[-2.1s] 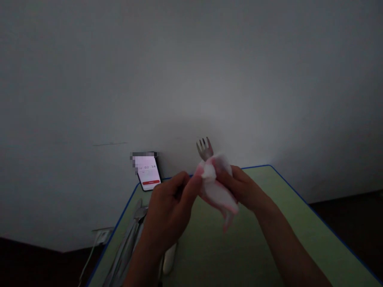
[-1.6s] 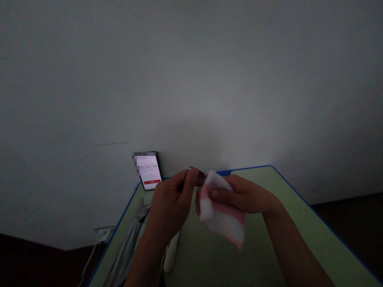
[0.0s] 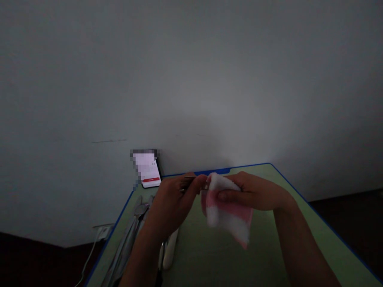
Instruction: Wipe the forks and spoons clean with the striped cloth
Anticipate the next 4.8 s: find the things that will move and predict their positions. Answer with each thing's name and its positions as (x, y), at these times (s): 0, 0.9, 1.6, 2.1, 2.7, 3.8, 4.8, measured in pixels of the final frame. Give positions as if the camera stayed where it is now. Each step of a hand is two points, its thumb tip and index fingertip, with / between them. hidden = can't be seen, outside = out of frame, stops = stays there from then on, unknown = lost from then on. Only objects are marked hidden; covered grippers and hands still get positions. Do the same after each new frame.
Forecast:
pink and white striped cloth: (226, 207) (227, 185) (227, 195) (228, 198) (236, 197) (223, 194) (228, 201)
white-handled fork: (206, 183) (210, 176) (209, 182) (210, 184) (213, 185) (209, 183) (208, 180)
left hand: (204, 180)/(206, 190) (204, 183)/(205, 171) (206, 189)/(208, 180) (209, 190)/(211, 181) (201, 187)/(199, 177) (204, 184)/(200, 177) (192, 178)/(189, 179)
right hand: (221, 201)/(217, 201) (226, 186)/(219, 176) (222, 189)/(219, 191) (221, 192)/(221, 194) (231, 193)/(222, 184) (216, 193)/(220, 191) (218, 196)/(219, 196)

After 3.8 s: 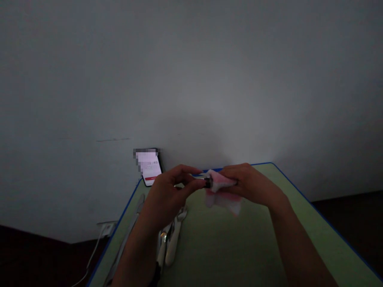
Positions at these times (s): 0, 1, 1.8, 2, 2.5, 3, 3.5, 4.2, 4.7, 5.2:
pink and white striped cloth: (223, 192) (229, 200) (228, 204) (229, 204) (225, 205) (222, 203) (221, 204) (218, 211) (208, 201) (208, 201)
white-handled fork: (209, 182) (209, 178) (209, 182) (207, 186) (207, 183) (207, 181) (204, 178) (187, 176) (220, 189) (279, 177)
left hand: (205, 182)/(201, 176) (193, 177)/(190, 177) (206, 184)/(204, 193) (195, 181)/(195, 191) (208, 186)/(203, 197) (205, 185)/(206, 186) (197, 174)/(196, 178) (166, 162)/(166, 164) (208, 175)/(209, 176) (261, 216)/(264, 206)
right hand: (217, 192)/(221, 189) (219, 194)/(220, 194) (215, 192)/(217, 197) (217, 194)/(219, 197) (213, 191)/(217, 198) (212, 183)/(213, 194) (211, 184)/(210, 194) (214, 204)/(215, 204) (233, 203)/(216, 194) (282, 186)/(278, 178)

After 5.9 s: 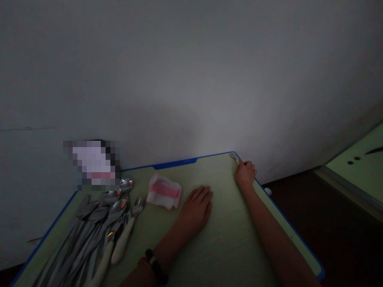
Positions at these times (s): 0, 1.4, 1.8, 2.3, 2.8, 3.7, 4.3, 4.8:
pink and white striped cloth: (164, 192) (152, 195) (158, 191) (158, 190) (159, 192) (153, 184) (170, 173) (171, 171)
white-handled fork: (107, 253) (107, 253) (107, 253) (107, 253) (98, 269) (115, 208) (133, 201) (118, 195)
left hand: (211, 204)/(214, 194) (114, 219)/(101, 225) (113, 229)/(111, 223) (117, 225)/(118, 217) (111, 240)/(117, 229) (117, 187)/(125, 185) (139, 189)/(146, 187) (121, 174)/(124, 160)
right hand: (240, 166)/(239, 161) (158, 188)/(154, 184) (165, 183)/(163, 181) (166, 183)/(163, 181) (166, 184)/(163, 181) (157, 197)/(154, 180) (177, 175)/(177, 171) (175, 172)/(175, 171)

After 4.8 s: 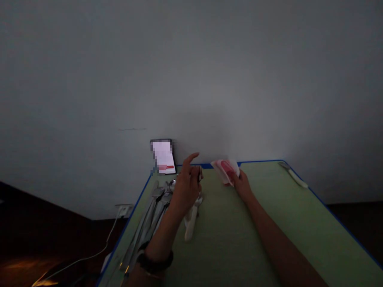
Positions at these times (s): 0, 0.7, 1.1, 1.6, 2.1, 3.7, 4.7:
pink and white striped cloth: (226, 171) (218, 185) (220, 167) (221, 166) (226, 176) hidden (225, 164)
white-handled fork: (196, 185) (192, 190) (190, 190) (194, 185) (201, 185) hidden (229, 172)
left hand: (199, 168)/(199, 157) (200, 180)/(203, 186) (198, 187)/(201, 193) (207, 177)/(202, 201) (209, 182)/(210, 202) (216, 197)/(220, 201) (229, 199)/(226, 207)
right hand: (231, 172)/(228, 171) (229, 173)/(226, 175) (236, 163)/(229, 163) (242, 155)/(235, 152) (226, 170)/(219, 158) unknown

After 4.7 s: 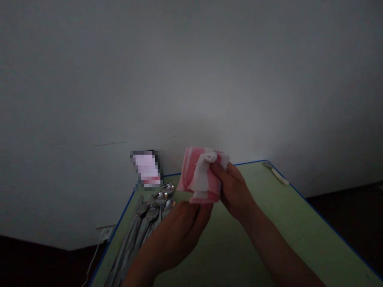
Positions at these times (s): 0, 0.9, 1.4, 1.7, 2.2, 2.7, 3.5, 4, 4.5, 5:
pink and white striped cloth: (202, 174) (239, 190) stops
white-handled fork: (206, 182) (224, 180) (226, 180) (226, 180) stops
left hand: (207, 209)/(207, 217) (183, 197)/(185, 187) (181, 196)/(183, 188) (182, 196)/(184, 188) (182, 194)/(182, 186) (181, 194)/(183, 187) (180, 191)/(181, 186) (184, 193)/(186, 185) (182, 193)/(182, 188) (180, 192)/(182, 189)
right hand: (214, 163)/(207, 161) (237, 178)/(229, 176) (238, 179)/(233, 178) (237, 177)/(228, 174) (235, 177)/(225, 172) (234, 177)/(224, 173) (235, 176)/(230, 178) stops

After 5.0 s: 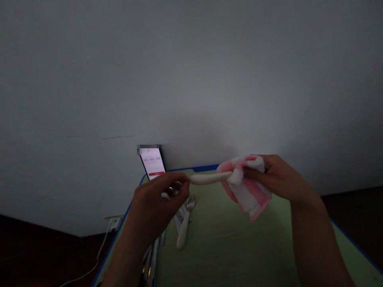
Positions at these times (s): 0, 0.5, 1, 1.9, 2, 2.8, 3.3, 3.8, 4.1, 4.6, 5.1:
pink and white striped cloth: (246, 186) (238, 187) (210, 167) (214, 164) (209, 167) (236, 198) (228, 180) (217, 193) (220, 187) (212, 168) (233, 197)
white-handled fork: (230, 175) (221, 187) (214, 176) (212, 174) (211, 173) (221, 190) (212, 187) (195, 186) (205, 186) (212, 181) (215, 189)
left hand: (187, 185)/(189, 182) (207, 204)/(205, 206) (216, 201)/(214, 215) (202, 190)/(204, 195) (201, 189)/(201, 195) (201, 201)/(202, 201) (206, 202)/(203, 215) (184, 193)/(184, 200) (193, 197)/(188, 206) (211, 201)/(203, 215) (203, 200)/(194, 207)
right hand: (242, 172)/(234, 172) (234, 173)/(232, 175) (219, 159)/(216, 156) (228, 156)/(217, 162) (223, 158)/(212, 160) (230, 185)/(224, 184) (230, 162)/(227, 167) (215, 174)/(209, 181) (217, 174)/(215, 172) (222, 158)/(213, 161) (231, 182)/(219, 181)

